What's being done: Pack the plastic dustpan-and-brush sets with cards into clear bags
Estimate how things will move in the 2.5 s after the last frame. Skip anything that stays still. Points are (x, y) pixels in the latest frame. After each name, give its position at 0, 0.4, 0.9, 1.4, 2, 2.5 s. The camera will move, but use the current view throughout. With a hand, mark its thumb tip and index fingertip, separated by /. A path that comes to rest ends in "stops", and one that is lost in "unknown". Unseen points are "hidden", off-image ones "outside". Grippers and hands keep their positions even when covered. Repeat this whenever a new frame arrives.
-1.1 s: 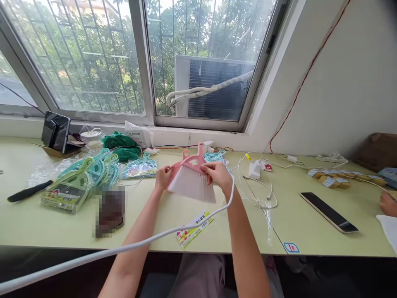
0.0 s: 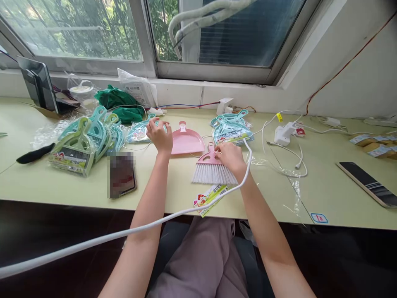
pink dustpan: (184, 141) (184, 142) (176, 138) (201, 131) (219, 145) (220, 146)
pink brush with white bristles: (212, 166) (211, 167) (219, 153) (205, 145) (218, 145) (219, 144)
left hand: (166, 125)/(168, 124) (170, 137)/(170, 137) (159, 129)/(161, 128) (194, 135)/(199, 128) (211, 136)/(212, 132) (216, 137)/(214, 135)
right hand: (216, 153)/(216, 151) (214, 156)/(216, 155) (224, 142)/(225, 141) (216, 137)/(215, 138) (233, 134)/(236, 129) unknown

